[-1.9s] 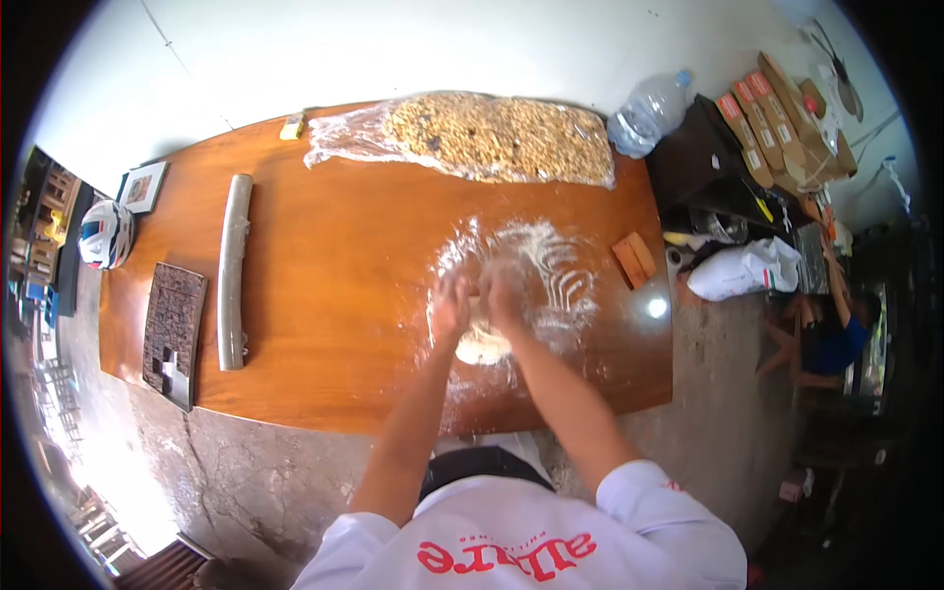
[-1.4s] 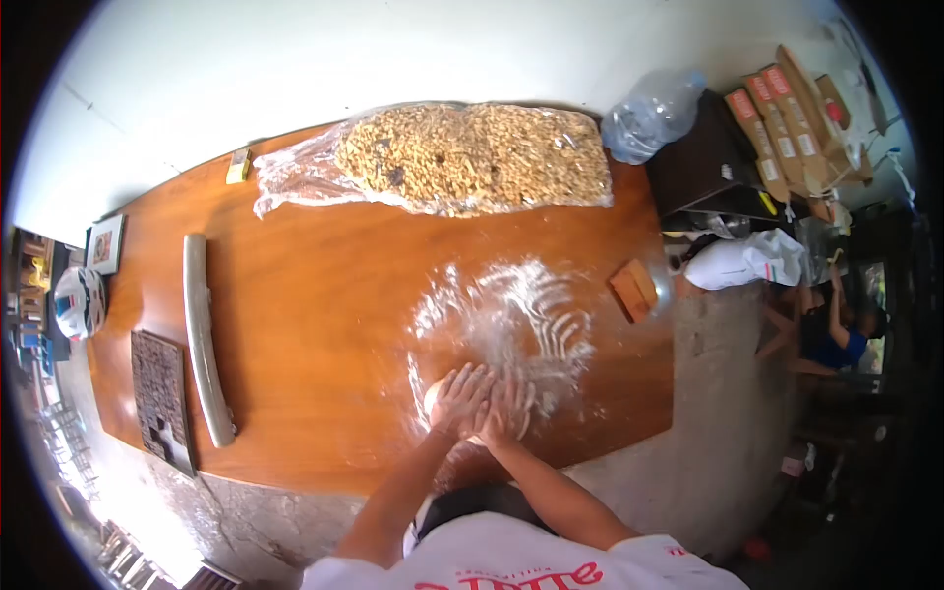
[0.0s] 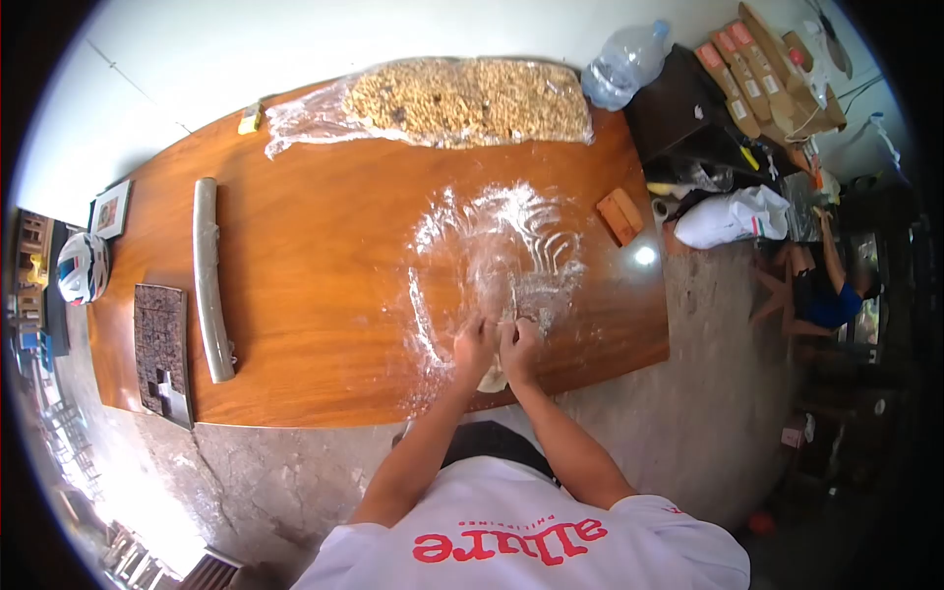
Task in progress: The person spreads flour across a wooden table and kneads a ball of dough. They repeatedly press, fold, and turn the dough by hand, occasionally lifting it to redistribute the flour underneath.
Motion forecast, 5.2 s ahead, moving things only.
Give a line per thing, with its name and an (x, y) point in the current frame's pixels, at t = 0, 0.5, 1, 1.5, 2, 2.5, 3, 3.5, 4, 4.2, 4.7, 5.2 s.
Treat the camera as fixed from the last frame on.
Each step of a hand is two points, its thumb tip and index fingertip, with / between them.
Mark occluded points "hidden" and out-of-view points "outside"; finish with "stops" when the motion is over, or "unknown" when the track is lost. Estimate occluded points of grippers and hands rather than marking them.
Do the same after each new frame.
ball of pale dough: (494, 361) (498, 293) (501, 286) (500, 322) (498, 308) (502, 252) (501, 316) (498, 330) (502, 289) (500, 260) (499, 306) (500, 328)
left hand: (492, 326)/(488, 329) (499, 268)/(490, 248) (472, 265)/(466, 257) (486, 278)/(486, 284) (479, 302)/(476, 280) (489, 261)/(473, 234) (487, 327)/(471, 319) (483, 283)/(469, 264) (502, 279)/(483, 248) (494, 239)/(475, 216) (478, 302)/(463, 288) (472, 281)/(469, 280)
right hand: (503, 328)/(506, 328) (489, 263)/(492, 240) (524, 247)/(522, 242) (512, 273)/(507, 273) (478, 300)/(486, 278) (484, 203)/(482, 199) (494, 324)/(496, 310) (478, 279)/(483, 259) (476, 263)/(484, 237) (472, 225)/(476, 203) (514, 283)/(510, 275) (479, 282)/(484, 274)

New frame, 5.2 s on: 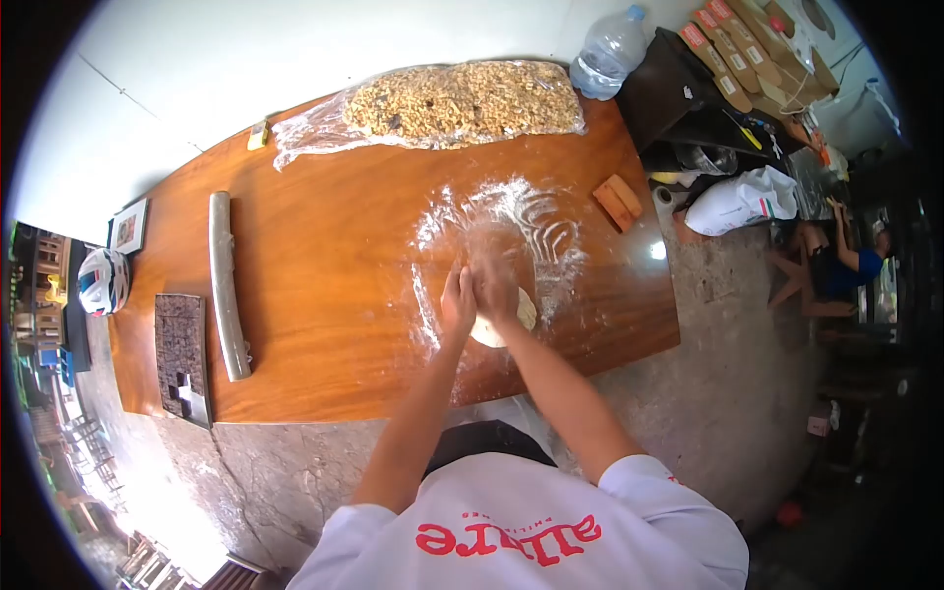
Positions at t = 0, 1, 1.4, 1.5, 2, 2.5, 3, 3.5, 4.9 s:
ball of pale dough: (500, 316) (494, 256) (496, 311) (496, 315) (498, 324) (501, 263) (508, 287) (500, 314) (496, 285)
left hand: (469, 271)/(468, 271) (481, 243)/(470, 231) (466, 292)/(459, 289) (467, 283)/(463, 276) (482, 301)/(477, 296) (501, 242)/(482, 224) (489, 285)/(471, 283) (490, 264)/(489, 269) (484, 289)/(465, 283)
right hand: (477, 272)/(481, 265) (497, 204)/(496, 197) (491, 306)/(490, 295) (484, 327)/(480, 315) (482, 313)/(488, 294) (485, 241)/(488, 219) (528, 248)/(525, 239) (504, 265)/(507, 271) (501, 254)/(502, 246)

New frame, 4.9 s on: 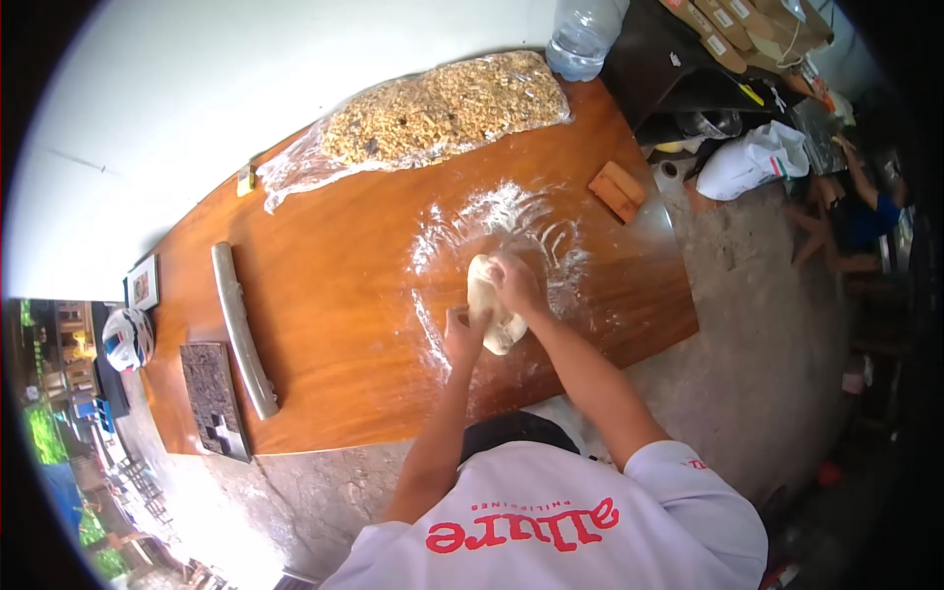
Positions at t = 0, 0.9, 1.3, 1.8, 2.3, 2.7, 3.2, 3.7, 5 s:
ball of pale dough: (496, 302) (503, 317) (483, 253) (497, 301) (499, 319) (487, 333) (470, 253) (491, 306) (475, 254)
left hand: (483, 308)/(465, 303) (499, 312)/(497, 294) (459, 213)/(455, 201) (467, 299)/(457, 298) (487, 298)/(484, 291) (476, 336)/(470, 313) (452, 245)/(437, 230) (469, 307)/(458, 304) (436, 207)/(429, 192)
right hand: (495, 271)/(496, 262) (492, 316)/(499, 294) (472, 222)/(475, 207) (501, 281)/(501, 269) (498, 266)/(499, 263) (477, 339)/(479, 313) (451, 210)/(454, 195) (488, 291)/(486, 276) (458, 199)/(459, 180)

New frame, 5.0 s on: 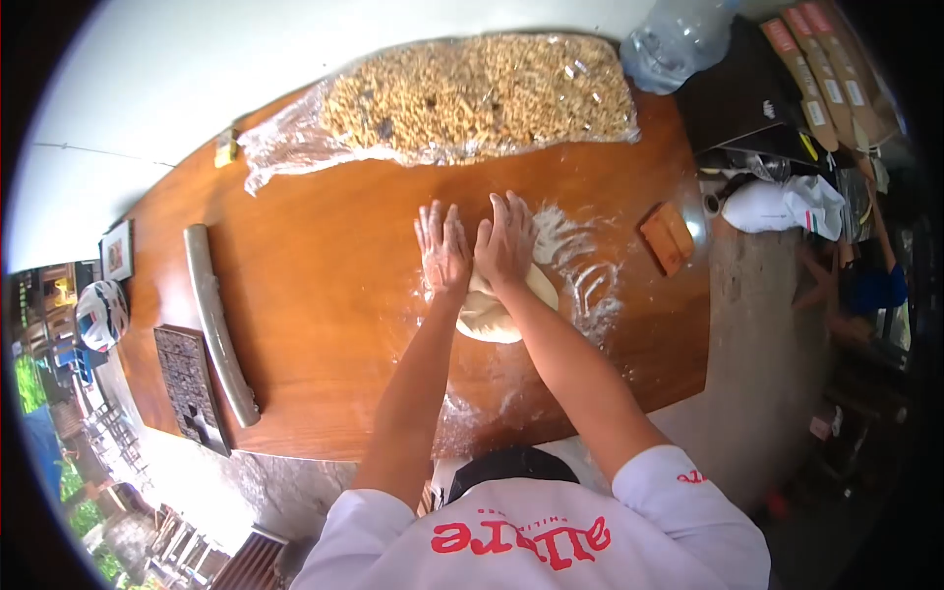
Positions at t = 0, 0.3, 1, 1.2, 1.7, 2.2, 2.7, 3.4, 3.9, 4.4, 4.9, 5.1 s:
ball of pale dough: (501, 298) (521, 319) (504, 385) (506, 394) (512, 331) (527, 349) (509, 399) (512, 386) (524, 320) (512, 380) (499, 404) (499, 410)
left hand: (460, 229)/(454, 206) (505, 309)/(494, 290) (486, 349)/(485, 340) (482, 381)/(473, 363) (506, 301)/(492, 268) (509, 341)/(491, 320) (494, 352)/(493, 337) (517, 371)/(515, 334) (520, 288)/(507, 260) (489, 341)/(480, 324) (480, 393)/(475, 378) (493, 412)/(493, 388)
right hand: (491, 224)/(495, 199) (560, 234)/(547, 229) (502, 351)/(507, 346) (484, 388)/(489, 374) (509, 292)/(519, 261) (557, 276)/(552, 267) (500, 394)/(500, 385) (506, 371)/(517, 335) (544, 225)/(543, 218) (501, 401)/(502, 383) (486, 397)/(491, 383) (493, 410)/(502, 386)

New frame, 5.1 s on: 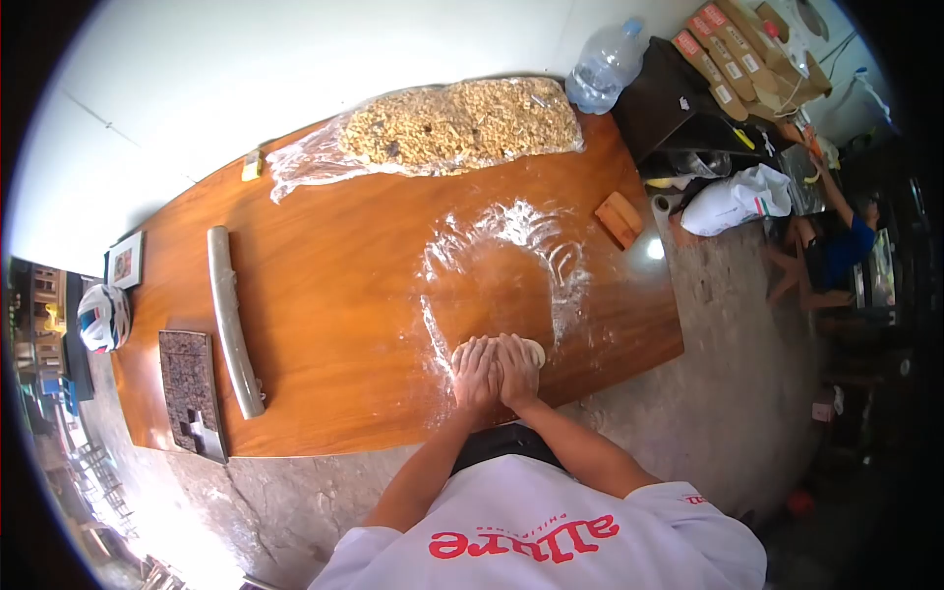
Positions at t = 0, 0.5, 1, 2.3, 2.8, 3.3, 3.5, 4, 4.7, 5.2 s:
ball of pale dough: (499, 360) (486, 284) (491, 312) (481, 336) (493, 289) (498, 351) (507, 364) (487, 361) (497, 307) (507, 346)
left hand: (494, 361)/(491, 339) (470, 255)/(459, 241) (491, 320)/(467, 323) (483, 324)/(478, 297) (480, 280)/(458, 266) (491, 313)/(479, 303) (504, 334)/(497, 334) (484, 351)/(484, 330) (482, 310)/(465, 299) (481, 323)/(478, 318)
right hand: (494, 360)/(498, 339) (484, 256)/(490, 232) (498, 279)/(496, 259) (479, 331)/(481, 305) (471, 239)/(461, 232) (504, 357)/(505, 334) (516, 342)/(515, 333) (486, 348)/(488, 326) (484, 250)/(479, 240) (494, 371)/(487, 351)

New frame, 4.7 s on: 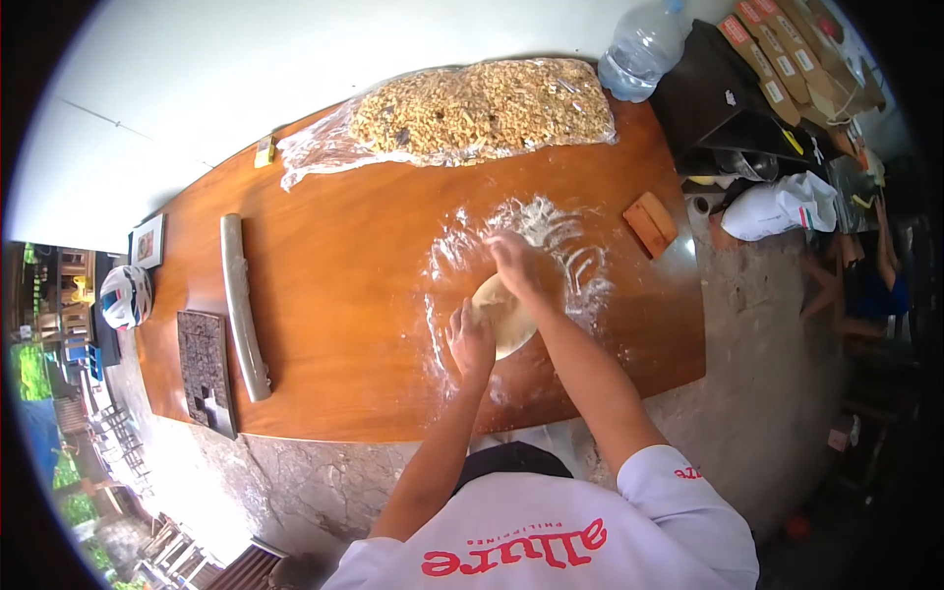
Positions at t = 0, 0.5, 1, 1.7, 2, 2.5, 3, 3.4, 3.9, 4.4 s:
ball of pale dough: (501, 316) (507, 359) (500, 387) (498, 283) (509, 304) (502, 356) (505, 368) (506, 280) (508, 306) (499, 372)
left hand: (485, 317)/(469, 304) (482, 333)/(480, 325) (499, 380)/(497, 367) (460, 252)/(455, 236) (495, 327)/(488, 305) (491, 328)/(494, 317) (499, 368)/(497, 348) (494, 262)/(488, 239) (490, 314)/(484, 302) (490, 345)/(492, 329)
right hand: (492, 253)/(488, 241) (491, 384)/(484, 363) (500, 373)/(501, 356) (467, 224)/(470, 205) (518, 243)/(518, 239) (485, 380)/(482, 374) (498, 371)/(503, 348) (509, 244)/(518, 219) (510, 271)/(510, 257) (497, 344)/(500, 331)

